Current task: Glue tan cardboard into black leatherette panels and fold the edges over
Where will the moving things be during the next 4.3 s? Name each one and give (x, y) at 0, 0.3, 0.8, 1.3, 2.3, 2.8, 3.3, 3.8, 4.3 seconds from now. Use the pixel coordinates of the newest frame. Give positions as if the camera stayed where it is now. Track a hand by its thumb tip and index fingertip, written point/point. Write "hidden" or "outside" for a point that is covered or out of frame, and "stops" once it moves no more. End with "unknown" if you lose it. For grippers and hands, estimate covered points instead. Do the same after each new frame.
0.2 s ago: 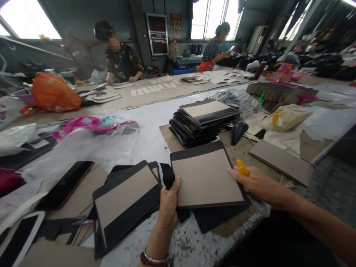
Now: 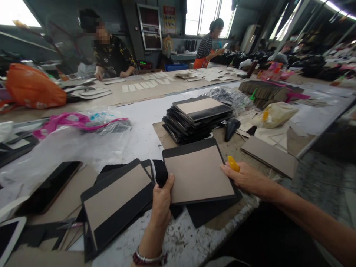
tan cardboard sheet: (199, 176) (198, 175) (199, 175) (204, 175) (211, 189) (215, 188) (219, 185) (217, 185) (217, 194)
black leatherette panel: (199, 173) (198, 172) (199, 172) (203, 170) (210, 187) (214, 186) (218, 182) (216, 182) (215, 190)
yellow glue brush: (237, 171) (239, 172) (242, 175) (247, 177) (234, 177) (245, 173) (262, 178) (264, 185) (267, 193)
black leatherette strip: (162, 177) (165, 175) (166, 175) (172, 181) (184, 187) (179, 187) (178, 205) (175, 207) (170, 211)
left hand: (172, 173)/(171, 172) (176, 174)/(173, 171) (176, 175)/(173, 170) (183, 182)/(179, 179) (193, 195)/(188, 203) (190, 193)/(184, 205) (187, 191)/(184, 203) (180, 191)/(185, 192) (190, 199)/(181, 197)
right hand: (218, 165)/(229, 176) (220, 168)/(234, 176) (222, 171)/(237, 179) (231, 172)/(233, 178) (227, 178)/(230, 182) (233, 176)/(244, 182) (242, 171)/(251, 181) unknown

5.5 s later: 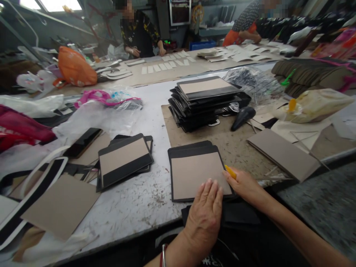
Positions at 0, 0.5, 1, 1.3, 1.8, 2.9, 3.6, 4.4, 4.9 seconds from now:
yellow glue brush: (233, 175) (230, 178) (230, 178) (230, 178) (230, 179) (226, 169) (227, 171) (226, 167) (226, 166)
black leatherette strip: (234, 215) (232, 214) (227, 211) (218, 208) (206, 210) (213, 198) (199, 187) (161, 175) (162, 167)
left hand: (213, 204)/(221, 190) (215, 201)/(221, 187) (208, 201)/(217, 186) (200, 201)/(208, 186) (185, 203)/(195, 187) (195, 196)/(207, 182) (184, 190)/(193, 175) (170, 173)/(169, 180) (175, 170)/(168, 171)
right hand: (223, 171)/(224, 179) (222, 175)/(223, 182) (222, 176)/(224, 183) (221, 175)/(224, 183) (221, 175)/(223, 183) (222, 168)/(221, 172) (220, 170)/(223, 175) (221, 167)/(222, 171) (220, 165)/(221, 169)

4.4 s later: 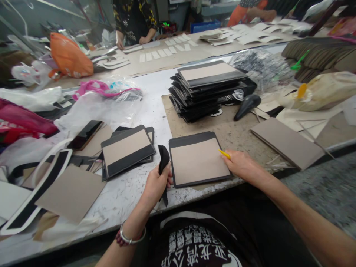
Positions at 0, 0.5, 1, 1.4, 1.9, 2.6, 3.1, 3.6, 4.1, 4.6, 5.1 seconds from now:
tan cardboard sheet: (199, 162) (197, 159) (195, 163) (195, 165) (194, 160) (200, 158) (202, 163) (199, 159) (187, 145) (186, 145) (191, 150)
black leatherette panel: (199, 159) (196, 157) (195, 161) (195, 162) (194, 158) (199, 155) (202, 161) (199, 157) (185, 144) (185, 144) (190, 149)
yellow glue brush: (228, 156) (228, 156) (221, 145) (218, 147) (249, 167) (254, 163) (241, 141) (250, 170) (243, 174) (229, 159) (234, 169)
black leatherette strip: (164, 165) (164, 157) (165, 156) (165, 157) (159, 162) (163, 169) (163, 166) (163, 162) (156, 155) (155, 154) (158, 152)
left hand: (172, 163)/(172, 169) (177, 159)/(170, 161) (178, 160)/(172, 160) (178, 160)/(172, 163) (171, 157)/(163, 169) (172, 159)/(167, 172) (172, 159)/(168, 171) (174, 154)/(168, 162) (169, 151)/(163, 163) (169, 152)/(164, 163) (175, 152)/(168, 158)
right hand: (223, 157)/(224, 161) (222, 155)/(223, 159) (219, 145)/(213, 138) (216, 146)/(211, 145) (230, 154)/(233, 167) (227, 150)/(233, 158) (216, 146)/(218, 146) (219, 154)/(228, 164) (217, 153)/(221, 164) (224, 153)/(217, 145) (212, 153)/(216, 157)

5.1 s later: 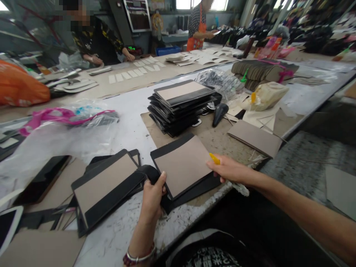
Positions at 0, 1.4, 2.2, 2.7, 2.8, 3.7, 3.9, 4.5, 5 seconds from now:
tan cardboard sheet: (184, 165) (186, 170) (179, 174) (176, 170) (184, 166) hidden hidden hidden (148, 184)
black leatherette panel: (183, 165) (186, 167) (191, 166) (190, 165) (188, 168) (194, 175) (193, 173) (194, 170) (194, 170)
yellow glue brush: (227, 174) (212, 170) (209, 190) (198, 183) (216, 166) hidden hidden hidden (178, 205)
black leatherette strip: (149, 177) (157, 175) (156, 181) (154, 181) (156, 186) (157, 180) (158, 180) (145, 183) (163, 239)
left hand: (168, 171)/(161, 180) (174, 173)/(168, 173) (168, 178)/(165, 189) (169, 178)/(165, 190) (169, 178)/(165, 191) (171, 177)/(166, 184) (170, 178)/(167, 183) (164, 182)/(161, 187) (149, 225)/(151, 214)
right hand: (205, 163)/(208, 166) (206, 170)/(208, 172) (201, 188)/(196, 189) (191, 186)/(193, 191) (200, 168)/(204, 177) unknown

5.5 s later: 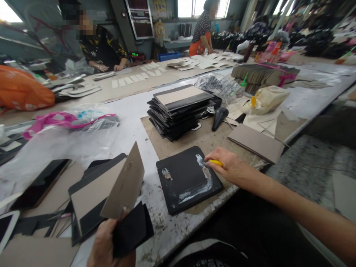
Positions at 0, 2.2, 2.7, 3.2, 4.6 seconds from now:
tan cardboard sheet: (125, 184) (182, 166) (180, 167) (182, 166) (155, 194)
yellow glue brush: (219, 164) (217, 173) (284, 182) (323, 181) (187, 163)
black leatherette strip: (132, 230) (165, 192) (171, 195) (165, 196) (151, 230)
left hand: (130, 219)/(121, 216) (172, 180)/(170, 178) (170, 180)/(168, 179) (169, 182)/(166, 177) (148, 207)/(150, 194)
right hand: (208, 162)/(206, 162) (216, 179)/(212, 181) (267, 190)/(275, 193) (289, 183)/(299, 188) (171, 171)/(169, 172)

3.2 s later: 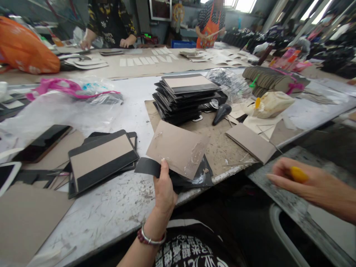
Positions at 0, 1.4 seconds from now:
tan cardboard sheet: (178, 148) (149, 170)
yellow glue brush: (300, 176) (183, 148)
black leatherette strip: (159, 171) (141, 197)
left hand: (164, 159)/(162, 155) (141, 179)/(144, 169)
right hand: (271, 174)/(279, 181) (167, 152)/(165, 153)

